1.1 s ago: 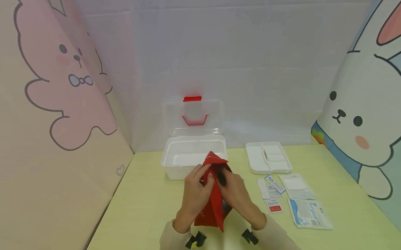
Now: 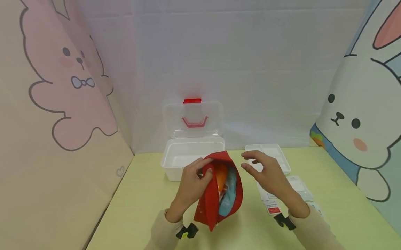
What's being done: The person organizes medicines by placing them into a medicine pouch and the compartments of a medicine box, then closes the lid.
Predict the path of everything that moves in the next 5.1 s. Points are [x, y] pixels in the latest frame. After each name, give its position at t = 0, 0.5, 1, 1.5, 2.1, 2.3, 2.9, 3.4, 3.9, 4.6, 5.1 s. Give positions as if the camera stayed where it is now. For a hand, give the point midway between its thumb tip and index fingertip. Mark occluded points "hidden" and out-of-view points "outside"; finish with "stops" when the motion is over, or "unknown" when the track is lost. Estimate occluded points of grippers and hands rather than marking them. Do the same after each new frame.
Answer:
red zippered medicine pouch: [218, 191] [227, 195] [226, 198] [225, 198] [225, 200] [227, 200] [235, 193] [243, 172] [250, 159] [245, 158] [245, 157]
left hand: [213, 165] [222, 166] [223, 166] [221, 164] [223, 167] [225, 169] [217, 166] [195, 155] [204, 171] [215, 170] [213, 174]
right hand: [242, 162] [247, 164] [245, 171] [242, 171] [250, 167] [255, 163] [269, 159] [286, 147] [293, 141] [285, 145] [282, 146]

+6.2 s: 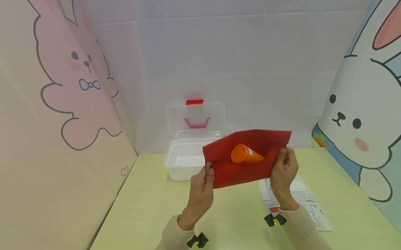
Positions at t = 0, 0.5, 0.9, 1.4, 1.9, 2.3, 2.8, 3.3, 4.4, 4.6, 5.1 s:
red zippered medicine pouch: [245, 158] [241, 159] [239, 161] [238, 163] [240, 163] [241, 165] [242, 166] [243, 167] stops
left hand: [216, 170] [215, 170] [214, 170] [216, 168] [220, 168] [222, 169] [224, 171] stops
right hand: [278, 147] [273, 150] [276, 147] [250, 158] [225, 169] [221, 168] [219, 170] [222, 170] [222, 167] stops

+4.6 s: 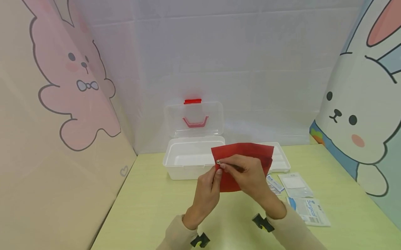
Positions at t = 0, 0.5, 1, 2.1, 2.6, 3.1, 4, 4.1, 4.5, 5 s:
red zippered medicine pouch: [242, 166] [242, 167] [246, 170] [243, 166] [237, 163] [235, 163] [232, 164] [232, 164] [227, 164] [219, 165]
left hand: [224, 171] [224, 171] [225, 171] [219, 166] [213, 167] [207, 166] [203, 165] [203, 165] [196, 166] [183, 164]
right hand: [220, 165] [222, 165] [224, 166] [223, 167] [227, 165] [233, 163] [239, 162] [239, 161] [245, 159] [262, 155]

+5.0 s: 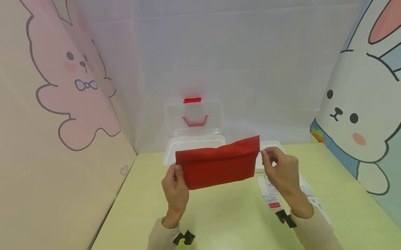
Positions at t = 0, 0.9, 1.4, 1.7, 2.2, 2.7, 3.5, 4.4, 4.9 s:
red zippered medicine pouch: [219, 165] [217, 165] [217, 165] [216, 164] [209, 160] [198, 150] [190, 135] [193, 144] [194, 150]
left hand: [183, 164] [180, 165] [180, 164] [179, 162] [171, 156] [161, 145] [157, 131] [164, 139] [166, 147]
right hand: [263, 154] [261, 150] [243, 156] [244, 153] [242, 151] [231, 142] [219, 127] [219, 136] [219, 142]

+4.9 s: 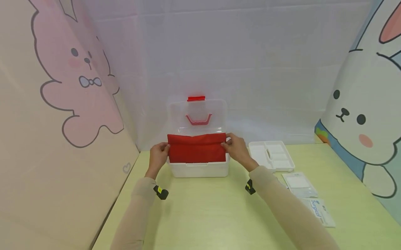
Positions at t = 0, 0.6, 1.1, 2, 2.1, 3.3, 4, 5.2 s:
left hand: [169, 145] [170, 147] [172, 147] [173, 150] [172, 149] [169, 146] [188, 135] [246, 142]
right hand: [222, 141] [222, 144] [221, 147] [221, 146] [223, 145] [231, 144] [239, 133] [281, 139]

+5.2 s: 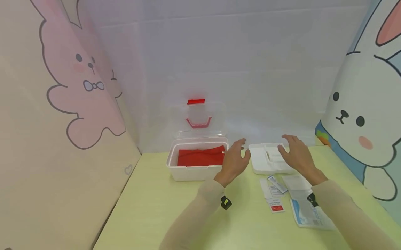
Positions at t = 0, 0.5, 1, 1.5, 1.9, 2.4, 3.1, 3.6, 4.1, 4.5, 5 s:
white compartment tray: [271, 158] [271, 158] [271, 158] [270, 158] [270, 158] [268, 155] [272, 148] [269, 143] [264, 144] [260, 145] [250, 153]
left hand: [245, 144] [249, 157] [251, 160] [252, 163] [253, 167] [251, 165] [255, 158] [249, 155] [242, 156] [236, 159] [227, 165]
right hand: [280, 141] [292, 149] [292, 154] [290, 160] [291, 163] [289, 158] [296, 150] [295, 146] [290, 148] [287, 151] [278, 158]

